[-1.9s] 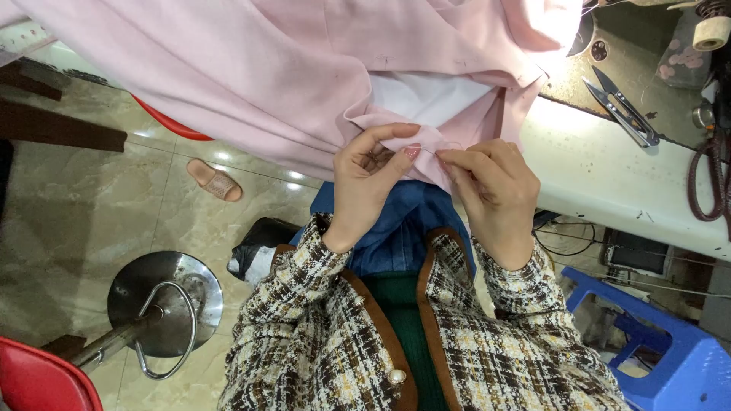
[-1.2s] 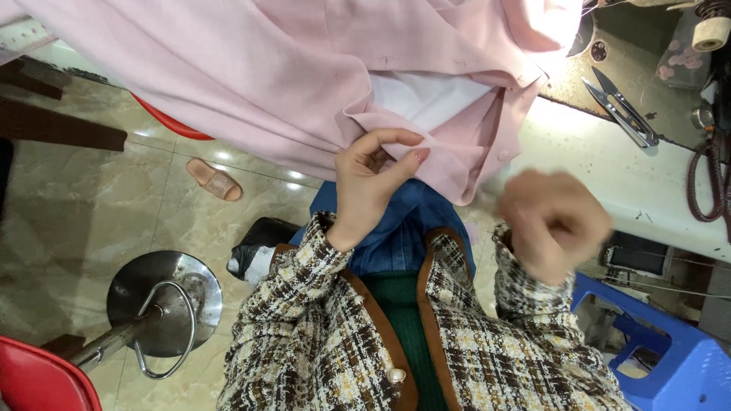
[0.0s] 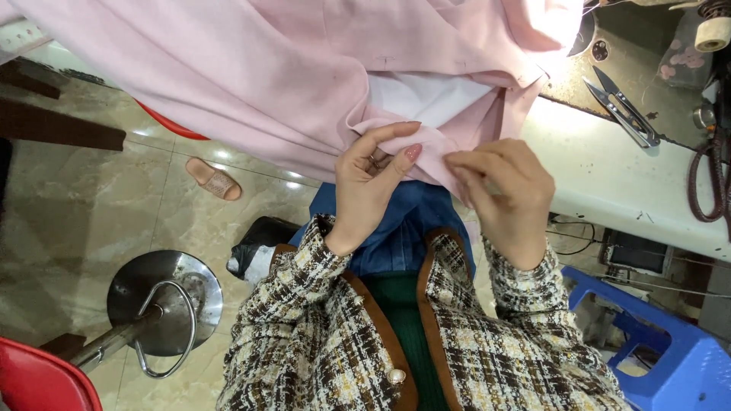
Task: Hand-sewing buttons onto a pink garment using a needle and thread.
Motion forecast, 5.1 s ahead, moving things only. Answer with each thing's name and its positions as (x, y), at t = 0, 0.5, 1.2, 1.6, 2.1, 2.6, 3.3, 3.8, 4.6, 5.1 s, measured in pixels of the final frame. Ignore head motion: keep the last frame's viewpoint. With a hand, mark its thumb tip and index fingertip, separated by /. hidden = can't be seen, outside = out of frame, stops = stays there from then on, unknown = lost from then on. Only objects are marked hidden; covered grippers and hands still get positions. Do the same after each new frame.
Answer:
sewing needle with thread: (443, 159) (435, 154) (434, 154) (432, 153) (432, 154) (432, 153) (432, 153) (432, 154) (432, 152) (427, 159)
left hand: (416, 147)/(415, 120) (419, 150)/(413, 122) (420, 150)/(413, 121) (421, 149)/(413, 120) (418, 148)/(408, 119) (418, 148)/(408, 119) (417, 149)/(410, 123) (416, 148)/(408, 123) (418, 145)/(409, 122) (425, 158)/(420, 138)
right hand: (459, 159)/(453, 158) (450, 157)/(445, 156) (448, 151)/(442, 150) (439, 151)/(438, 150) (444, 155)/(440, 151) (447, 155)/(440, 150) (445, 151)/(439, 150) (440, 150)/(437, 149) (434, 147)/(435, 150) (433, 156)/(437, 151)

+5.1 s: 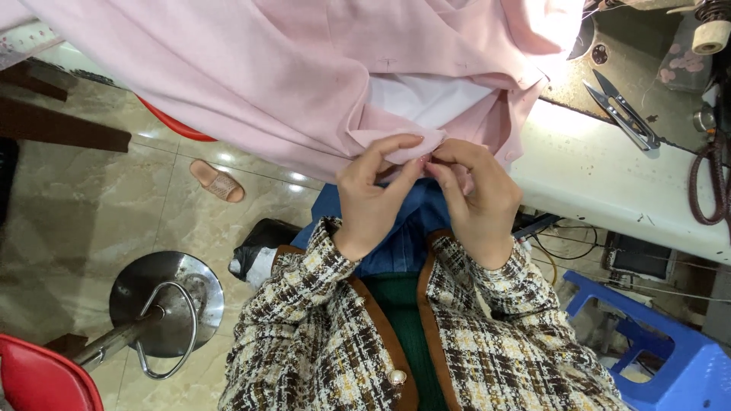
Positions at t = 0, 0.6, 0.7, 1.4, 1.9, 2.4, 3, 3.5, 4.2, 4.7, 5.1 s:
metal thread snips: (624, 113) (624, 113) (624, 113) (624, 113) (624, 113) (624, 113) (609, 116) (493, 143) (448, 142) (446, 142) (498, 135)
sewing needle with thread: (427, 160) (508, 196) (522, 206) (553, 255) (560, 284) (423, 148) (428, 146) (425, 146) (422, 151) (423, 154) (431, 170)
left hand: (426, 159)/(421, 139) (423, 154)/(432, 143) (422, 154)/(435, 143) (427, 157)/(432, 135) (421, 147)/(431, 140) (420, 158)/(421, 153) (424, 165)/(420, 166) (427, 160)/(423, 159) (425, 161)/(420, 156) (424, 164)/(419, 161) (429, 172)/(425, 170)
right hand: (433, 157)/(438, 152) (585, 218)/(590, 218) (606, 225)/(608, 233) (636, 291)/(625, 287) (616, 321)/(627, 339) (619, 103)/(616, 80) (632, 98)/(630, 108) (478, 147)/(491, 131) (435, 149)/(452, 140) (433, 149)/(446, 142) (484, 128)/(500, 122)

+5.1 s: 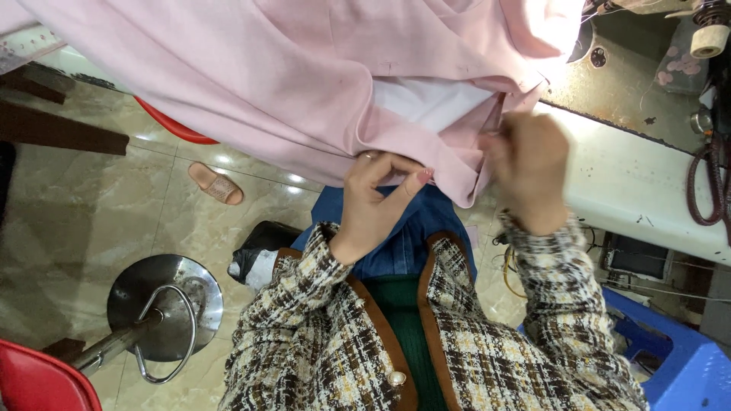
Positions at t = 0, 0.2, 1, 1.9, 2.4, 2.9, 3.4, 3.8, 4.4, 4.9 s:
metal thread snips: (498, 137) (595, 111) (609, 126) stops
sewing needle with thread: (432, 172) (457, 233) (440, 122) (435, 138) (479, 171) (467, 163) (470, 163) (463, 165) (450, 156) (468, 160)
left hand: (430, 174)/(425, 172) (450, 247)/(441, 242) (428, 121)/(428, 127) (426, 128)/(426, 140) (462, 169)/(464, 167) (460, 177)/(465, 174) (454, 168)/(456, 167) (453, 161)/(455, 161) (417, 145)/(424, 148) (461, 166)/(474, 148)
right hand: (483, 130)/(499, 124) (566, 105)/(588, 112) outside/(495, 369) (435, 139)/(450, 134) (515, 172)/(498, 195) (466, 161)/(467, 157) (477, 141)/(484, 155) (464, 152)/(483, 169) (490, 155)/(539, 161) (468, 152)/(505, 159)

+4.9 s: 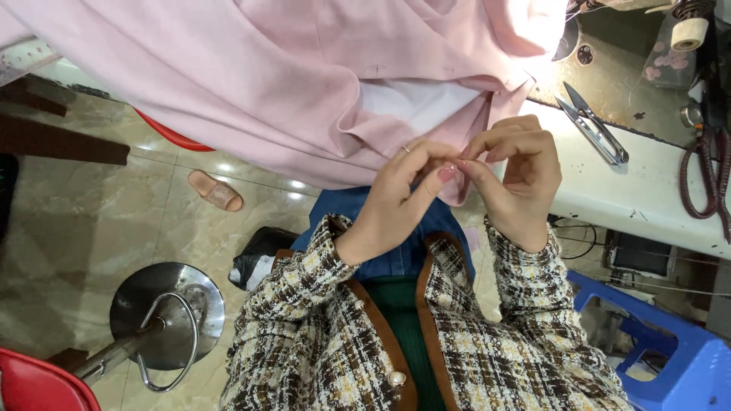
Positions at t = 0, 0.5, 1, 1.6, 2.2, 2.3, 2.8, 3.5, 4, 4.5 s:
pink garment: (299, 81) (299, 81) (299, 81) (297, 76) (292, 75) (290, 76) (285, 82) stops
metal thread snips: (593, 126) (593, 126) (578, 109) (589, 109) (600, 103) (607, 100) (401, 87) (398, 77) (448, 66) (487, 94)
left hand: (450, 168)/(463, 150) (434, 149)/(459, 148) (367, 87)/(366, 67) (345, 73)/(353, 56) (348, 57)/(354, 39) (341, 52)/(349, 35) (348, 57)/(335, 23) (364, 73)/(353, 41) (362, 72)/(354, 49) (365, 71)/(357, 51)
right hand: (456, 153)/(492, 159) (480, 138)/(484, 132) (548, 115)/(572, 89) (581, 114)/(598, 84) (620, 106)/(615, 105) (621, 98)/(616, 101) (395, 99)/(413, 99) (392, 87)/(416, 98) (438, 78)/(448, 90) (470, 84)/(480, 87)

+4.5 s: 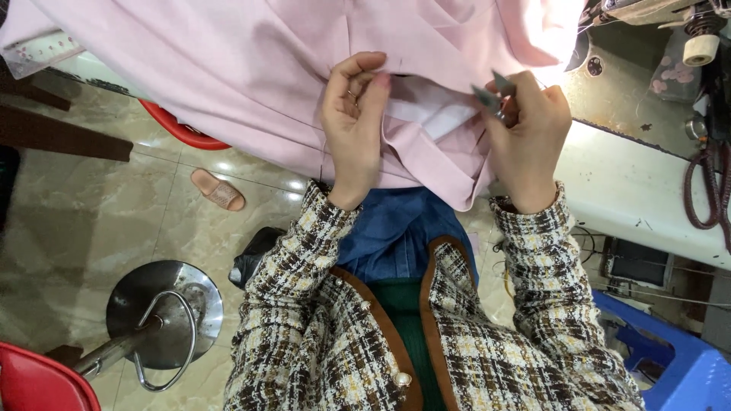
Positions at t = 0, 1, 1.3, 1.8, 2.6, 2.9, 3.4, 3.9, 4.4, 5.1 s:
metal thread snips: (500, 103) (476, 109) (425, 99) (426, 97) (520, 123) (515, 137) (537, 140) (530, 129) (590, 90) (633, 131)
left hand: (384, 78)/(377, 58) (392, 87)/(371, 93) (394, 90)/(377, 99) (397, 90)/(378, 101) (464, 117)/(459, 118) (453, 90)/(459, 99) (457, 94)/(460, 102) (456, 101)/(462, 98) (445, 114)/(452, 98) (484, 237)/(485, 245)
right hand: (482, 92)/(493, 96) (457, 117)/(473, 108) (412, 108)/(429, 104) (416, 102)/(433, 101) (501, 108)/(509, 112) (494, 114)/(497, 116) (492, 111)/(503, 95) (497, 97)/(497, 91) (593, 99)/(599, 73) (492, 208)/(486, 174)

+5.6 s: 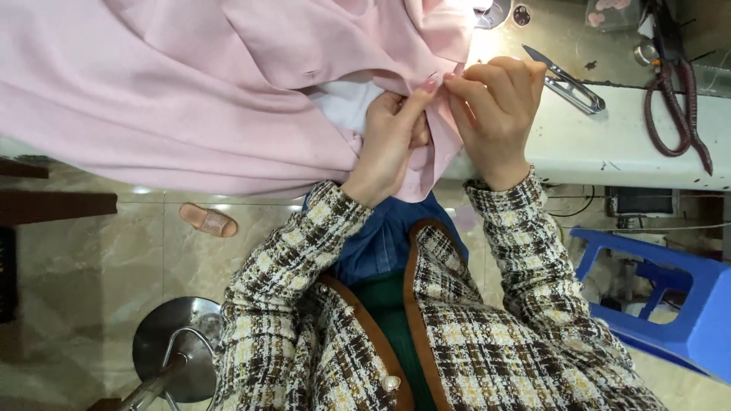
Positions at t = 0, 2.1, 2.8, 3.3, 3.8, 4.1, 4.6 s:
pink garment: (234, 89) (226, 84) (248, 87) (275, 61) stops
clear plastic bag of pink buttons: (611, 11) (611, 11) (611, 11) (612, 10) (578, 33) (545, 40) (547, 42)
left hand: (432, 82)/(415, 119) (324, 129)/(325, 107) unknown
right hand: (443, 76)/(452, 84) (410, 191)/(417, 164) (523, 61)/(537, 83) (622, 23)/(623, 14) (596, 27)/(611, 9) (566, 29)/(583, 37) (556, 58)/(558, 38)

